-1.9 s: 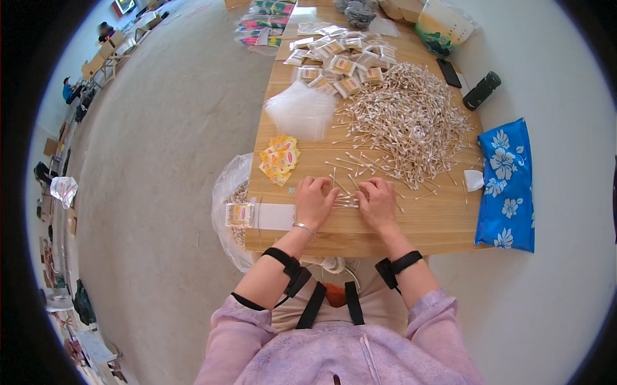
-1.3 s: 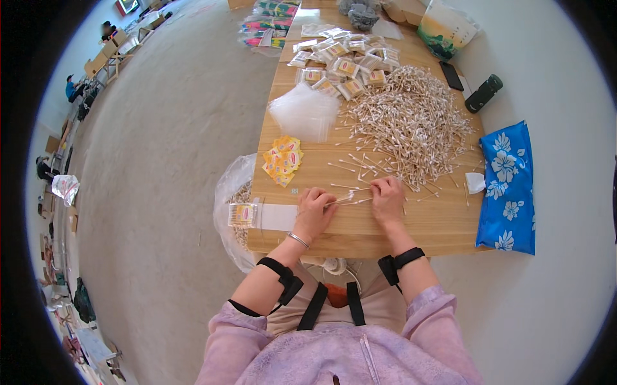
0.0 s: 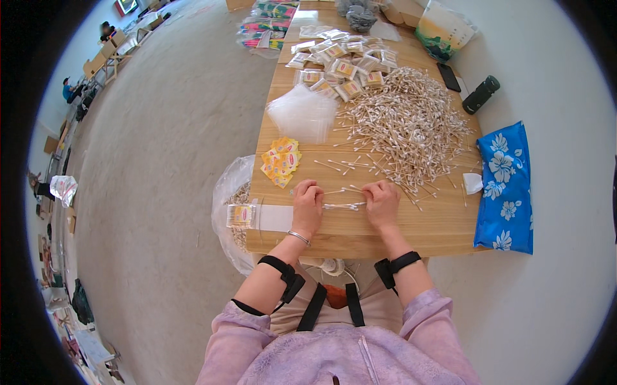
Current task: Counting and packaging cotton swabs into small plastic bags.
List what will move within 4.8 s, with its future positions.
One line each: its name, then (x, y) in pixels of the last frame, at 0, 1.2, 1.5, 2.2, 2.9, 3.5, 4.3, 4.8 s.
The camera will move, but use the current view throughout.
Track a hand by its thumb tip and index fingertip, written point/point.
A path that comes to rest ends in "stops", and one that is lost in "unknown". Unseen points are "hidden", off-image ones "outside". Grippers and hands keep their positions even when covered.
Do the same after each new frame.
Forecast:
left hand: (321, 194)/(321, 191) (339, 215)/(340, 205) (322, 194)/(323, 180) (332, 192)/(331, 186) (340, 172)/(342, 171) (338, 178)/(342, 179) (195, 294)/(194, 293) (301, 229)/(293, 201)
right hand: (364, 193)/(364, 191) (366, 188)/(364, 186) (346, 197)/(343, 196) (367, 170)/(368, 166) (348, 185)/(349, 184) (345, 188)/(342, 193) (379, 176)/(381, 172) (355, 189)/(352, 187)

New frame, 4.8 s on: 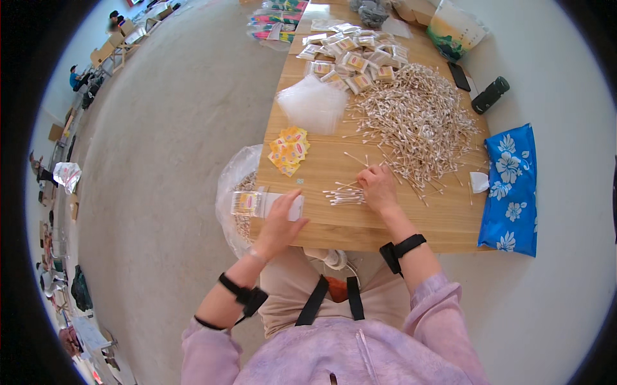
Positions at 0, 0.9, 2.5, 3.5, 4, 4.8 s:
left hand: (306, 220)/(299, 190) (332, 195)/(326, 177) (319, 184)/(320, 171) (312, 184)/(320, 173) stops
right hand: (362, 181)/(359, 180) (340, 211)/(351, 183) (368, 186)/(373, 171) (329, 220)/(342, 186) (356, 204)/(373, 177) (346, 194)/(345, 186)

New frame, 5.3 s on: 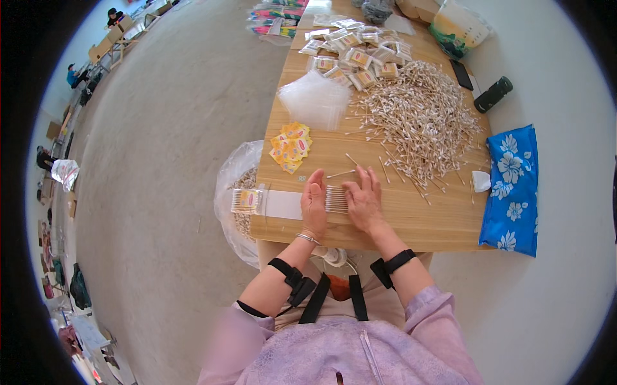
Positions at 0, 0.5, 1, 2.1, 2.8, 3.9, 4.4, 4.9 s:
right hand: (350, 193)/(347, 183) (352, 190)/(358, 171) (346, 208)/(350, 181) (327, 222)/(345, 187) (329, 222)/(345, 186) stops

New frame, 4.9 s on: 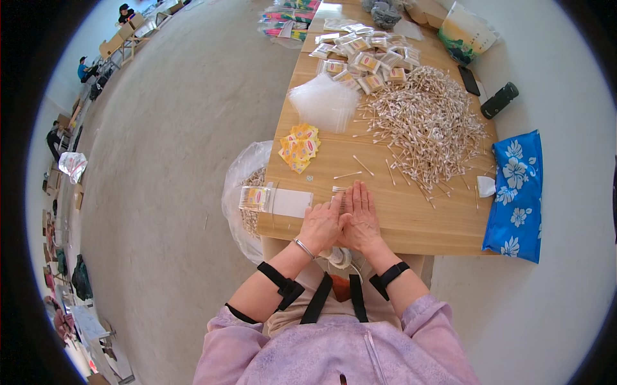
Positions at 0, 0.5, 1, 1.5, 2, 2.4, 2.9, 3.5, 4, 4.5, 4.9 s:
bunch of cotton swabs: (343, 197) (341, 199) (340, 203) (337, 204) (298, 205) (296, 204) (295, 206) hidden hidden (281, 202) (274, 200)
left hand: (349, 220)/(338, 193) (336, 218)/(338, 188) (336, 216)/(335, 191) (324, 192)/(325, 178) (284, 188)/(289, 178) (278, 188)/(286, 178) (278, 192)/(280, 180) (250, 188)/(257, 185) (249, 188)/(260, 186) (249, 186)/(259, 185) (245, 184)/(258, 178)
right hand: (338, 221)/(352, 188) (334, 224)/(351, 188) (333, 227)/(348, 193) (324, 228)/(345, 195) (290, 223)/(307, 194) (288, 224)/(307, 192) (286, 230)/(304, 196) unknown

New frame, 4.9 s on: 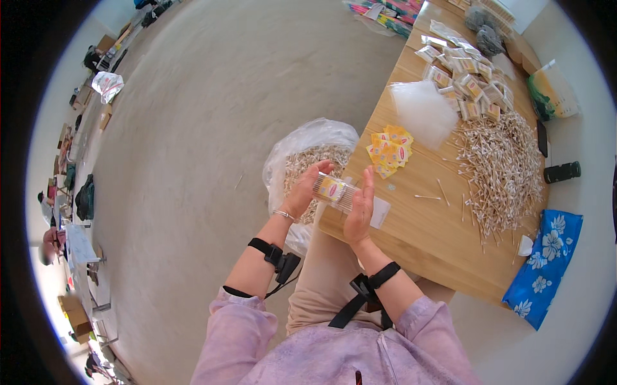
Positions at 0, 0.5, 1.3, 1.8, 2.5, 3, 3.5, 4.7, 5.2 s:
small clear swab bag with yellow label: (331, 190) (324, 188) (314, 183) (315, 185) (320, 185) (321, 187) (319, 181) (316, 192) (363, 227)
left hand: (313, 166)/(326, 162) (308, 174)/(318, 174) (325, 180)/(326, 181) (318, 187)/(321, 184) (328, 183)/(328, 181) (317, 172)/(319, 174) (329, 178)/(330, 183) (318, 182)/(321, 181) (413, 267)/(417, 262)
right hand: (356, 191)/(364, 169) (336, 186)/(342, 166) (332, 187)/(332, 167) (328, 184)/(329, 170) (327, 184)/(330, 167) (327, 187)/(330, 168) (327, 186)/(333, 165) (350, 178)/(337, 163) (409, 246)/(411, 233)

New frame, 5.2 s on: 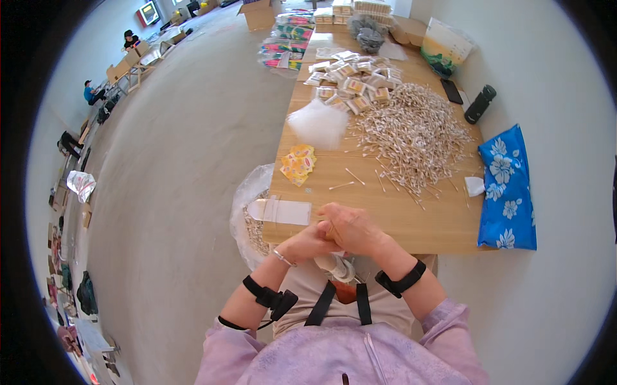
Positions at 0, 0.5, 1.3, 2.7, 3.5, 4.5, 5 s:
small clear swab bag with yellow label: (286, 221) (332, 234) (340, 233) (348, 228) stops
left hand: (344, 242)/(348, 237) (347, 248)/(352, 241) (351, 240)/(351, 235) (342, 232)/(342, 224) (345, 234)/(343, 220) (343, 236)/(343, 227) (343, 229)/(343, 222)
right hand: (323, 221)/(324, 212) (342, 239)/(342, 230) (348, 236)/(347, 225) (357, 233)/(353, 224) (355, 233)/(354, 219) (351, 235)/(351, 228) (356, 230)/(353, 222)

